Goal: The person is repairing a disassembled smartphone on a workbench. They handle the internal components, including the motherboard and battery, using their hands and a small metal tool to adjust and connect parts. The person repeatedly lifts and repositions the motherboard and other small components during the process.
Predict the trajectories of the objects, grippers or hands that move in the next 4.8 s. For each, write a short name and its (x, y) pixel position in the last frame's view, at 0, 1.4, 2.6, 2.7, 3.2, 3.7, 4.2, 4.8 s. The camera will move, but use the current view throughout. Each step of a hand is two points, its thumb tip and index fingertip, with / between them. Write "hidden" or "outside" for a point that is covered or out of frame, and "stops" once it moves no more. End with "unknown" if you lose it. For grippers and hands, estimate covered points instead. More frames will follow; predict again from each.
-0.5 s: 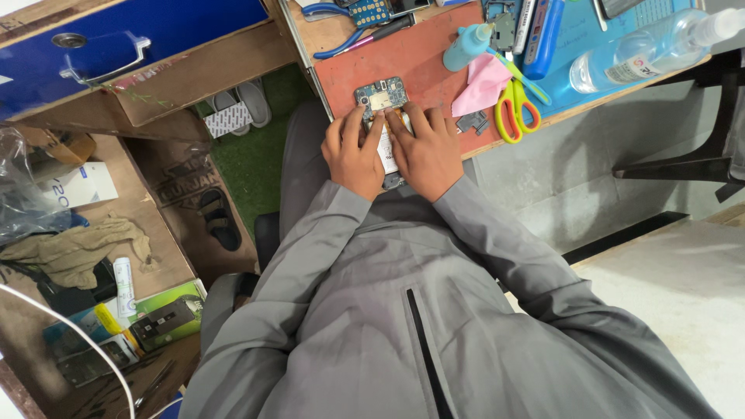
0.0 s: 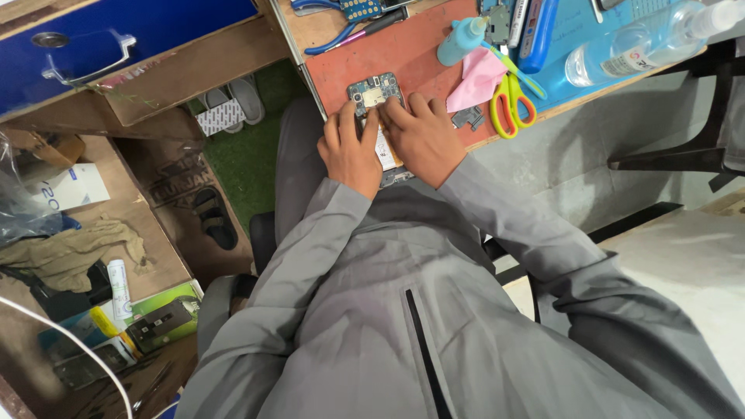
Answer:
orange flex ribbon cable: hidden (395, 112) (408, 128) (402, 123) (400, 126) (395, 121) (394, 119) hidden
right hand: (390, 132)/(386, 111) (394, 119)/(406, 117) (404, 123)/(410, 120) (398, 128)/(408, 123) (392, 132)/(401, 113) (395, 128)/(390, 107) (395, 121)/(389, 104) (394, 128)/(386, 104)

